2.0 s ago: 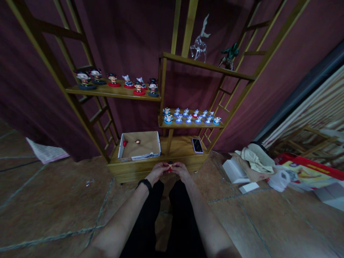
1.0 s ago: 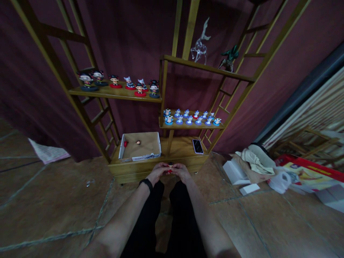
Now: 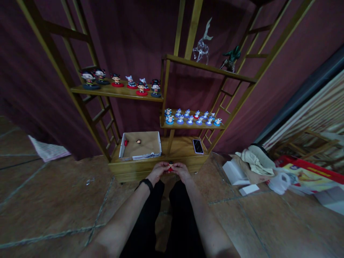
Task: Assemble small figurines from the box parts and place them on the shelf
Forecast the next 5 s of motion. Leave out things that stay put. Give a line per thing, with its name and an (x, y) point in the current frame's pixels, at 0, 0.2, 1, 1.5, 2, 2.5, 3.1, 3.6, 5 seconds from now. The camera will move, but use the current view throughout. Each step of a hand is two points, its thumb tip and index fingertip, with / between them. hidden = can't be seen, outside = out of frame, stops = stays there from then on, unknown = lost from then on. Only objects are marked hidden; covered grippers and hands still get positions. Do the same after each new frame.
left hand: (172, 167)/(169, 166) (172, 167)/(170, 166) (170, 171)/(171, 160) (167, 171)/(171, 162) (167, 174)/(172, 163) (172, 169)/(172, 164) stops
right hand: (172, 167)/(173, 167) (171, 167)/(173, 167) (175, 169)/(175, 162) (178, 169)/(178, 162) (178, 169)/(178, 163) (174, 168)/(175, 165) stops

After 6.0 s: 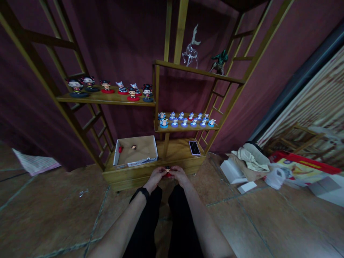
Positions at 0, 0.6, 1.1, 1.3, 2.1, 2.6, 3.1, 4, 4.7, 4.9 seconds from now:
left hand: (169, 171)/(167, 172) (169, 173)/(169, 171) (169, 173)/(169, 170) (169, 174)/(169, 171) (166, 175)/(168, 169) (162, 177)/(168, 168) (162, 178)/(168, 169) (168, 173)/(168, 172) stops

